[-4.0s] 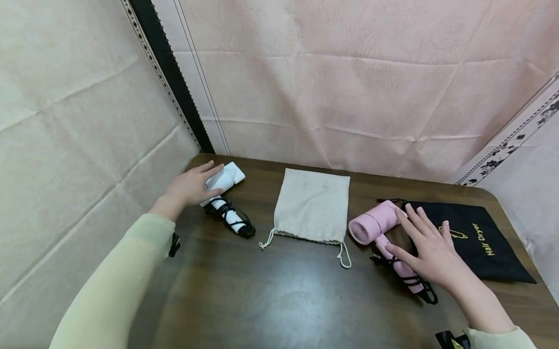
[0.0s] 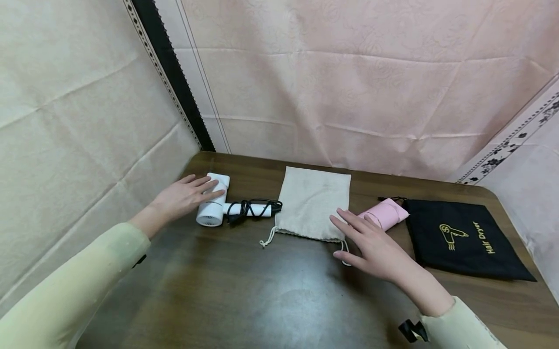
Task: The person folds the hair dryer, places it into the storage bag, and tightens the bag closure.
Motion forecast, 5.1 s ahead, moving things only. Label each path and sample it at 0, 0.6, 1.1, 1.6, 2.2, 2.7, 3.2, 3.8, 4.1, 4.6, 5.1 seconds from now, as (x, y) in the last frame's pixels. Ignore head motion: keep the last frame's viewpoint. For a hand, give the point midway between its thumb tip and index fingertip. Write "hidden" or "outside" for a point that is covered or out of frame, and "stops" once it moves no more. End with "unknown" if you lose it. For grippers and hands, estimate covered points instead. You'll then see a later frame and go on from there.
white hair dryer: (226, 205) (226, 207) (236, 213) (238, 215) (238, 214) (248, 210) (273, 208) (293, 209) (295, 210) (299, 209) (300, 207)
left hand: (206, 193) (210, 211) (225, 220) (229, 223) (229, 224) (237, 222) (262, 219) (285, 223) (288, 224) (295, 224) (297, 224)
right hand: (331, 235) (329, 235) (325, 235) (318, 234) (313, 232) (312, 211) (311, 185) (309, 174) (311, 170) (306, 168) (304, 167)

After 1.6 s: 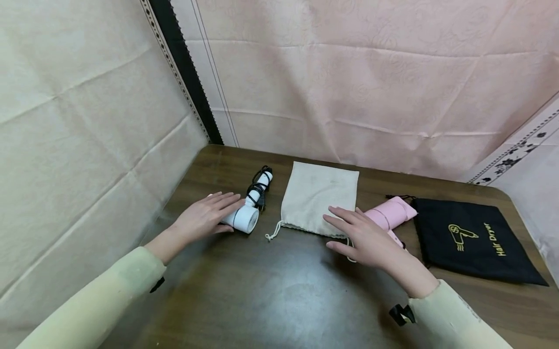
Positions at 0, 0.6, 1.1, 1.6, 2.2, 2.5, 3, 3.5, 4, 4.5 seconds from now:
white hair dryer: (245, 208) (245, 208) (255, 204) (279, 203) (300, 204) (302, 205) (306, 204) (306, 203) (306, 203) (301, 204)
left hand: (236, 216) (236, 217) (244, 215) (269, 213) (291, 217) (295, 219) (301, 219) (303, 220) (300, 219) (295, 217)
right hand: (324, 230) (320, 228) (319, 207) (319, 181) (317, 169) (319, 165) (314, 163) (311, 163) (306, 163) (302, 163)

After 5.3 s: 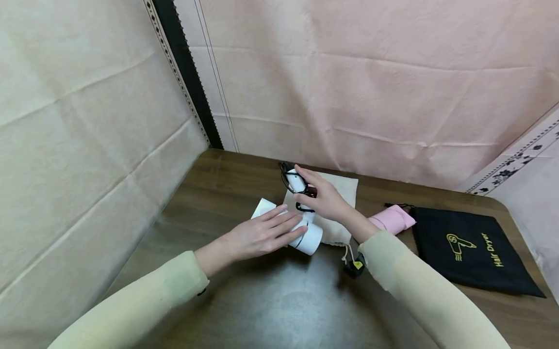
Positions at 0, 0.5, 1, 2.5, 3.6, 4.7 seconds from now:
white hair dryer: (294, 215) (294, 217) (294, 218) (288, 225) (247, 235) (236, 212)
left hand: (293, 230) (294, 230) (294, 232) (290, 240) (250, 248) (237, 222)
right hand: (293, 180) (291, 179) (288, 179) (283, 189) (321, 208) (320, 210)

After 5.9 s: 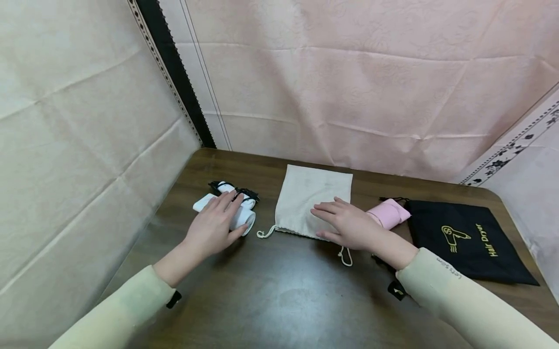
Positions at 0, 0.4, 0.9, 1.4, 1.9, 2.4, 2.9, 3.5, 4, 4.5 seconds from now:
left hand: (243, 211) (247, 212) (246, 214) (245, 217) (240, 224) (232, 221) (229, 214) (220, 216) stops
right hand: (313, 223) (309, 231) (307, 234) (310, 223) (312, 211) stops

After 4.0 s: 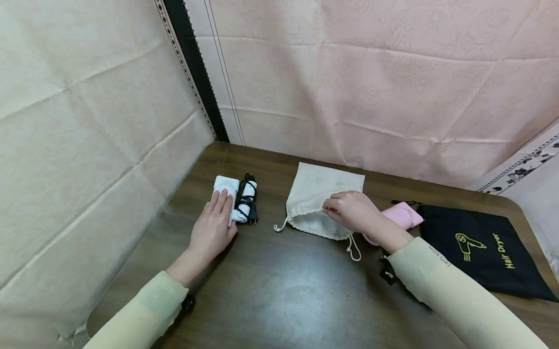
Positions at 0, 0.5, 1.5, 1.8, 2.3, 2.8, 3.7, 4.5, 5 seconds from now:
white hair dryer: (233, 201) (233, 200) (232, 202) (248, 200) (279, 221) (307, 239) (306, 224) (313, 222) (310, 220)
left hand: (230, 209) (228, 210) (226, 207) (239, 208) (265, 230) (291, 247) (295, 229) (305, 225) (303, 221)
right hand: (323, 212) (323, 211) (323, 208) (323, 204) (321, 196) (320, 196) (321, 199) (316, 200) (316, 203)

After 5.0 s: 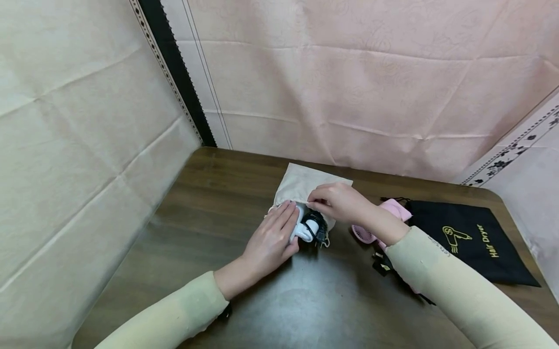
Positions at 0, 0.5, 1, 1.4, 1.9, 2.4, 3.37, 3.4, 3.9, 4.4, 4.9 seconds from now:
white hair dryer: (301, 222) (299, 222) (293, 218) (296, 217) (293, 218) (286, 220) (286, 220) (286, 220) (286, 217) (287, 214) (291, 213)
left hand: (295, 224) (295, 222) (291, 215) (294, 216) (292, 221) (273, 230) (265, 220) (265, 218) (270, 211) (271, 211) (274, 207)
right hand: (307, 205) (306, 211) stops

